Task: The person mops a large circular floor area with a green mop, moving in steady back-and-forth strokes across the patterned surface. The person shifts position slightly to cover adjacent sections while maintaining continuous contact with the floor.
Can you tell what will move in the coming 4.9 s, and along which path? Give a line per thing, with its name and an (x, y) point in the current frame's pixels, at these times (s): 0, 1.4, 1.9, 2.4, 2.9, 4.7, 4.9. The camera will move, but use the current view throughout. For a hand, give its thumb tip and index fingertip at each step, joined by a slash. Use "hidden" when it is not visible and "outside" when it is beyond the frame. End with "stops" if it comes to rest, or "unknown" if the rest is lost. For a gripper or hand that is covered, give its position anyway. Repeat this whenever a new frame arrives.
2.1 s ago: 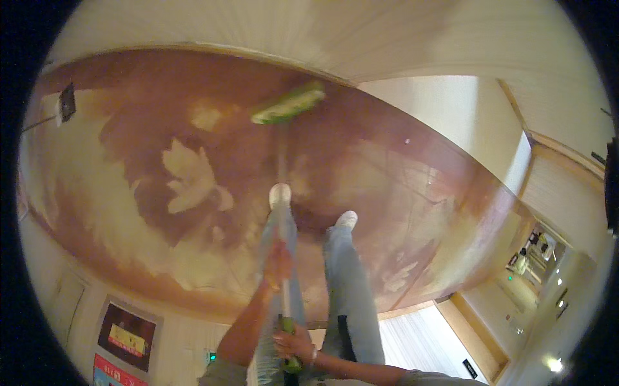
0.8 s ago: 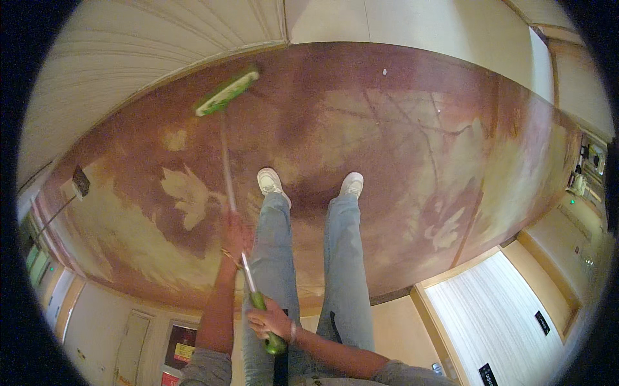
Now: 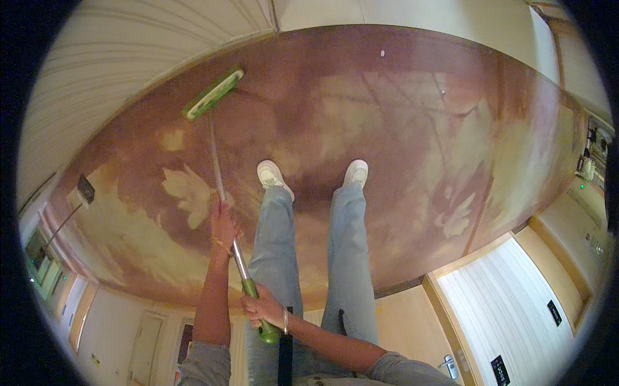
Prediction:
green long-handled brush mop: (218, 176) (241, 164) (255, 167) (327, 162) (264, 167) (257, 155) (327, 157)
left hand: (232, 210)/(230, 200) (250, 189)/(243, 179) (263, 190)/(256, 179) (322, 193)/(315, 178) (261, 188)/(259, 179) (265, 187)/(261, 173) (321, 187)/(314, 170)
right hand: (242, 299)/(247, 296) (267, 289)/(272, 286) (277, 297)/(282, 291) (298, 301)/(304, 297) (270, 293)/(276, 291) (279, 294)/(283, 290) (304, 297)/(309, 294)

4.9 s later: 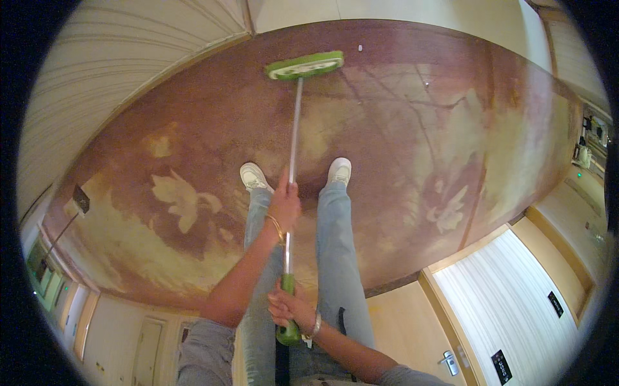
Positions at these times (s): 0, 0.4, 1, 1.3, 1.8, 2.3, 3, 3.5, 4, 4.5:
green long-handled brush mop: (293, 156) (231, 159) (262, 159) (285, 150) (268, 169) (354, 154) (401, 147) (342, 154) (343, 162) (386, 172)
left hand: (291, 186)/(285, 170) (240, 186)/(236, 175) (270, 198)/(262, 184) (287, 171)/(279, 156) (274, 190)/(272, 182) (347, 174)/(347, 172) (388, 170)/(391, 162) (333, 177)/(333, 166) (342, 200)/(331, 187) (386, 215)/(375, 205)
right hand: (270, 295)/(277, 292) (254, 294)/(258, 290) (280, 302)/(283, 299) (298, 276)/(301, 274) (303, 297)/(305, 292) (343, 289)/(349, 286) (368, 272)/(372, 271) (349, 277)/(351, 279) (372, 300)/(372, 295) (404, 312)/(405, 308)

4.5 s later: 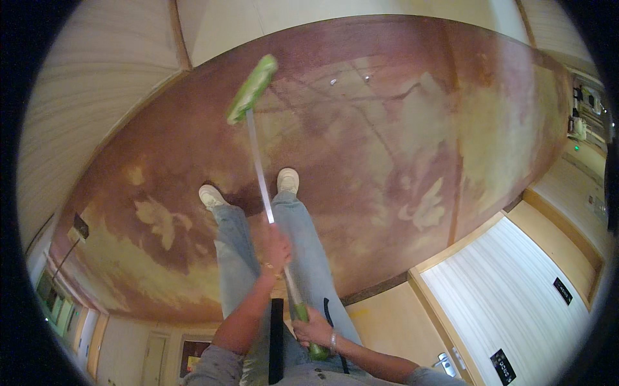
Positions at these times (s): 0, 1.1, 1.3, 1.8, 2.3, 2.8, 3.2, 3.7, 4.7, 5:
green long-handled brush mop: (262, 183) (339, 195) (327, 214) (379, 195) (348, 204) (347, 211) (389, 185) (383, 183) (312, 226) (281, 253)
left hand: (274, 224)/(269, 215) (344, 216)/(342, 206) (337, 239)/(331, 229) (377, 210)/(371, 204) (352, 219)/(341, 212) (358, 227)/(346, 220) (394, 202)/(382, 192) (385, 191)/(375, 181) (315, 233)/(314, 224) (289, 262)/(295, 257)
right hand: (291, 321)/(294, 317) (351, 303)/(355, 298) (360, 320)/(363, 314) (399, 293)/(402, 290) (401, 288)/(403, 282) (405, 300)/(405, 293) (417, 285)/(420, 280) (413, 274)/(417, 270) (339, 311)/(345, 309) (327, 332)/(328, 328)

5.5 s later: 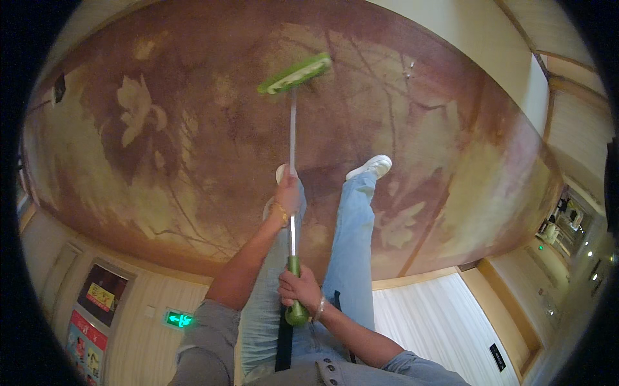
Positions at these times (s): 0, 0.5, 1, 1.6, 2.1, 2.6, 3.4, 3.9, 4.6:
green long-handled brush mop: (292, 156) (230, 185) (376, 156) (446, 166) (428, 165) (450, 158) (435, 156) (463, 153) (350, 115)
left hand: (289, 180)/(288, 170) (232, 195)/(243, 195) (368, 190)/(361, 176) (441, 190)/(430, 179) (414, 180)/(412, 184) (447, 186)/(447, 192) (430, 186)/(429, 192) (459, 182)/(455, 186) (351, 145)/(349, 151)
right hand: (279, 275)/(286, 275) (260, 288)/(263, 283) (359, 289)/(362, 284) (445, 268)/(444, 262) (454, 262)/(450, 262) (462, 279)/(458, 275) (451, 276)/(446, 263) (471, 263)/(467, 250) (389, 252)/(384, 239)

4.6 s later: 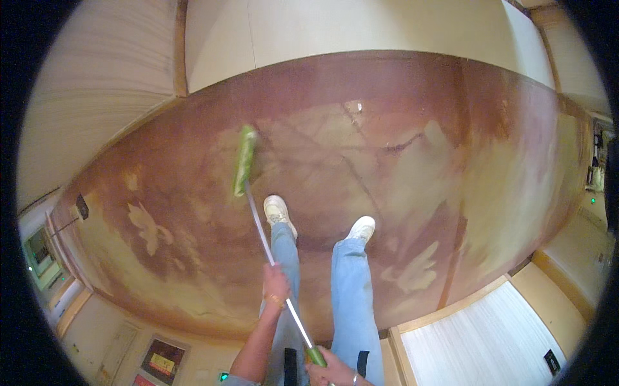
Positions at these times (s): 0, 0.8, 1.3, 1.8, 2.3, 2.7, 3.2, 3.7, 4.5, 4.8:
green long-handled brush mop: (265, 243) (280, 202) (221, 186) (290, 185) (273, 197) (230, 208) (305, 209) (274, 211) (335, 212) (284, 220)
left hand: (281, 265)/(282, 270) (285, 228)/(289, 233) (228, 211)/(233, 224) (289, 213)/(294, 215) (274, 218)/(277, 222) (236, 237)/(240, 239) (298, 240)/(301, 240) (274, 230)/(276, 233) (329, 231)/(329, 229) (284, 237)/(285, 241)
right hand: (310, 366)/(311, 353) (271, 348)/(279, 345) (230, 343)/(236, 338) (244, 352)/(253, 351) (241, 344)/(249, 341) (235, 362)/(238, 351) (261, 369)/(268, 361) (263, 353)/(268, 348) (307, 361)/(312, 357) (299, 367)/(301, 359)

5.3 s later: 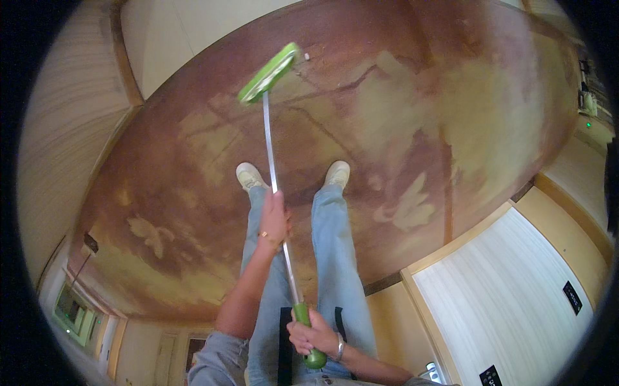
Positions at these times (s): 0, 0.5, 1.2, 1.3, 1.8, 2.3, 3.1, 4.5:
green long-handled brush mop: (273, 174) (297, 195) (324, 190) (298, 205) (365, 172) (333, 193) (398, 175) (304, 203)
left hand: (275, 195)/(278, 194) (303, 212)/(304, 210) (335, 202)/(338, 204) (310, 219)/(316, 219) (369, 183)/(372, 186) (335, 203)/(336, 207) (396, 190)/(399, 194) (315, 229)/(317, 233)
right hand: (289, 326)/(295, 321) (323, 331)/(329, 326) (360, 322)/(367, 318) (355, 333)/(358, 326) (380, 309)/(385, 303) (378, 311)/(382, 307) (419, 298)/(421, 293) (378, 338)/(378, 332)

